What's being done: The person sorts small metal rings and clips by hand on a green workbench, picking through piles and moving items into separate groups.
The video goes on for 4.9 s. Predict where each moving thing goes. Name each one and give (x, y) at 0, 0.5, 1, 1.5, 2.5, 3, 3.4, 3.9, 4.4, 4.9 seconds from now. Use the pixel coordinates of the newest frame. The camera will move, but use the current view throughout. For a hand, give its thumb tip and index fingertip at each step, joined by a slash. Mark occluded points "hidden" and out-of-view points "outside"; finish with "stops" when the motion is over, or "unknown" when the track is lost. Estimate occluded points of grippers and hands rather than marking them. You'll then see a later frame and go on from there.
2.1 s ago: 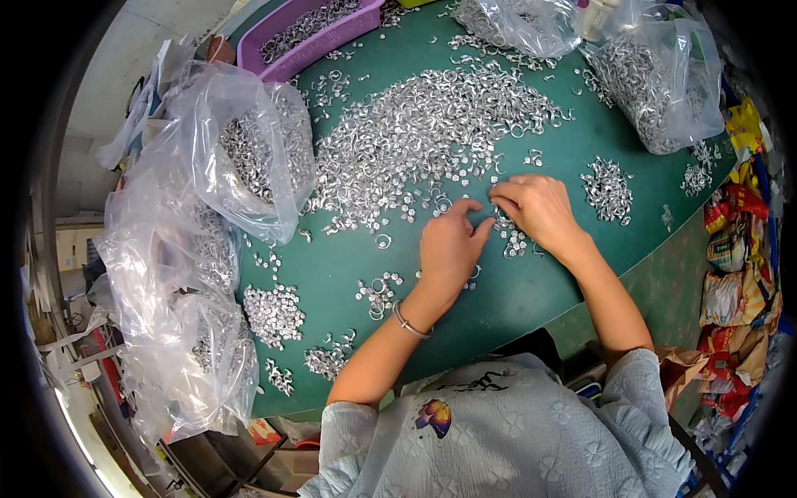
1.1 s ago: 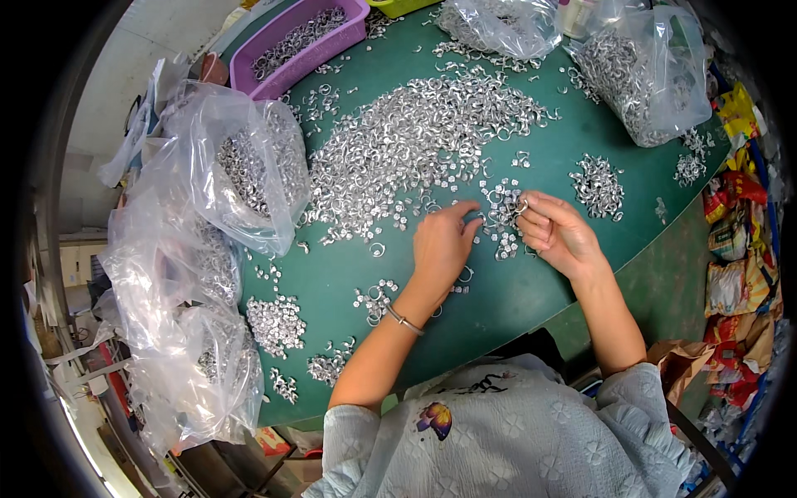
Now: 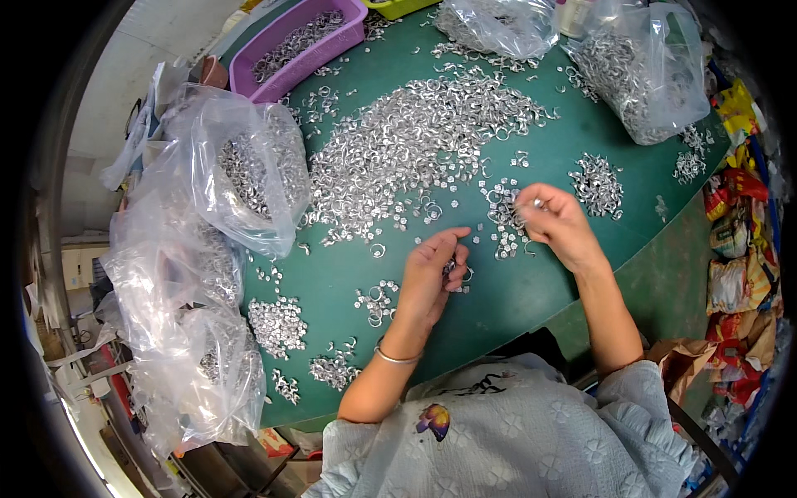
handful of small silver clips: (450, 266) (445, 266) (441, 266) (449, 257) (466, 239) (479, 255) (477, 261) (497, 264) (489, 259) (455, 267)
small bunch of silver rings and clips: (537, 204) (538, 210) (540, 216) (526, 241) (541, 234) (536, 236) (539, 232) (525, 244) (529, 252) (528, 243)
left hand: (455, 235)/(468, 232) (495, 261)/(486, 248) (468, 254)/(467, 250) (498, 257)/(506, 259) (489, 228)/(499, 225) (482, 217)/(506, 236) (485, 230)/(501, 240) (514, 257)/(505, 246) (512, 254)/(509, 249) (452, 230)/(471, 242)
right hand: (522, 215)/(514, 208) (520, 224)/(527, 203) (520, 217)/(517, 210) (517, 242)/(507, 240) (538, 222)/(531, 225) (515, 240)/(508, 238) (549, 227)/(524, 208) (539, 238)/(514, 218) (538, 233)/(522, 223) (511, 235)/(510, 227)

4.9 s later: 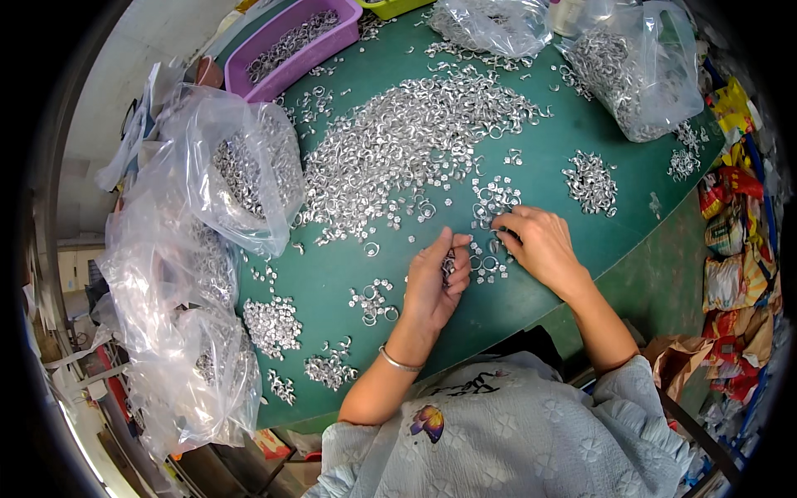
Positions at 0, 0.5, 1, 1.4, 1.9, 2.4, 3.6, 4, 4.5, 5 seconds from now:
handful of small silver clips: (448, 265) (457, 271) (452, 271) (459, 252) (478, 260) hidden (456, 235) (474, 232) (484, 237) (484, 239)
small bunch of silver rings and clips: (521, 240) (520, 231) (529, 229) (536, 228) (544, 226) hidden hidden (534, 196) (520, 214) hidden
left hand: (445, 228)/(463, 240) (458, 237)/(477, 243) (454, 239)/(473, 245) (474, 236)/(472, 235) (479, 226)/(499, 245) (480, 236)/(467, 224) (456, 198)/(474, 203) (472, 198)/(493, 198) (477, 201)/(497, 204) (478, 206)/(501, 205)
right hand: (504, 233)/(502, 225) (526, 225)/(524, 231) (505, 216)/(505, 209) (503, 212)/(506, 209) (508, 230)/(509, 225) (507, 206)/(504, 193) (514, 166)/(520, 153) (505, 203)/(504, 197) (514, 217)/(496, 209) (519, 223)/(509, 212)

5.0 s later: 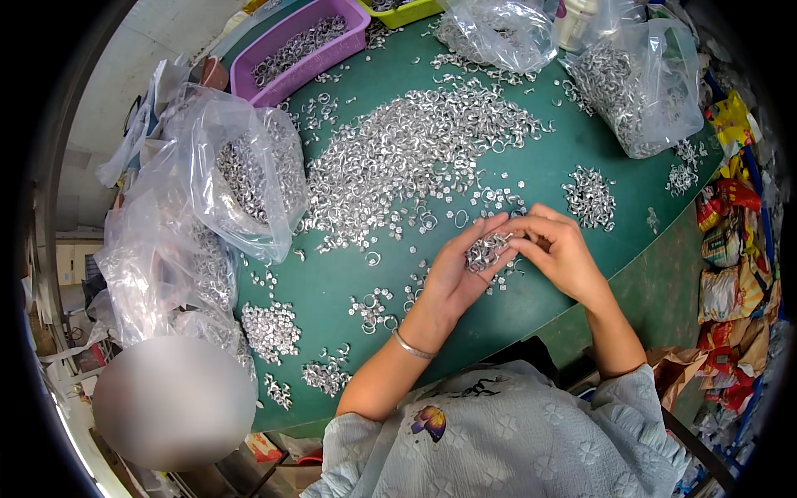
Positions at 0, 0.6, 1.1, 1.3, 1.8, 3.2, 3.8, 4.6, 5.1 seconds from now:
handful of small silver clips: (484, 251) (461, 263) (490, 269) (475, 277) (456, 281) hidden hidden hidden hidden
left hand: (480, 219)/(502, 218) (462, 229)/(479, 239) (496, 240)/(512, 237) (486, 247)/(501, 243) (462, 252)/(476, 246) (392, 348)/(400, 341) (372, 333)/(351, 314) (372, 320)/(356, 308) (342, 262)/(324, 240)
right hand: (520, 237)/(510, 226) (529, 190)/(527, 194) (543, 194)/(526, 196) (570, 192)/(554, 186) (602, 201)/(587, 184) (463, 299)/(458, 255) (438, 310)/(422, 275) (418, 237)/(397, 212) (403, 269)/(377, 237)

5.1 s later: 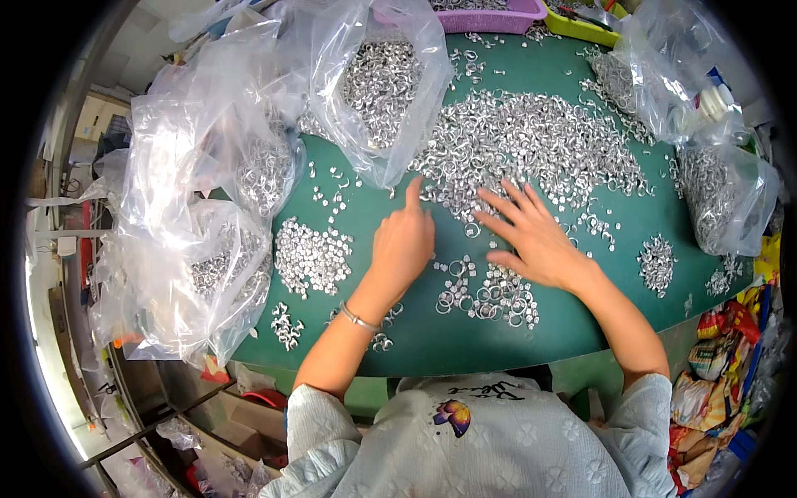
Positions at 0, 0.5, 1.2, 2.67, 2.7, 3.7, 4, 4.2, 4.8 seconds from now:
handful of small silver clips: hidden hidden (430, 275) (369, 326) (371, 328) (380, 329) hidden hidden hidden
small pile of curved silver clips: (351, 326) (351, 326) (351, 326) (361, 334) (362, 337) (362, 348) (368, 344) stops
left hand: (428, 217)/(417, 186) (442, 256)/(445, 221) (413, 243)/(451, 247) (353, 322)/(352, 304) (352, 323)/(350, 304) (377, 325)/(363, 305) (418, 278)/(406, 247) (443, 206)/(423, 170) (475, 225)/(486, 194)
right hand: (491, 252)/(481, 209) (495, 287)/(483, 250) (523, 270)/(517, 253) (384, 344)/(373, 311) (385, 344)/(373, 311) (409, 328)/(396, 303) (459, 294)/(455, 268) (499, 262)/(497, 239) (490, 250)/(492, 209)

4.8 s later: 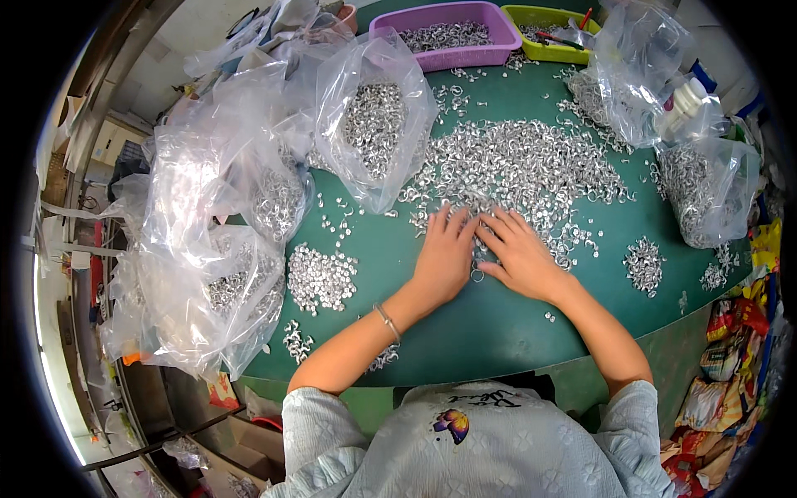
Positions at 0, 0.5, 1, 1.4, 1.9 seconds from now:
left hand: (466, 245)/(474, 216) (477, 307)/(485, 276) (436, 236)/(439, 218) (442, 294)/(446, 267) (424, 296)/(429, 282)
right hand: (481, 266)/(480, 229) (515, 288)/(508, 266) (545, 233)/(542, 220) (514, 283)/(512, 270) (484, 276)/(483, 269)

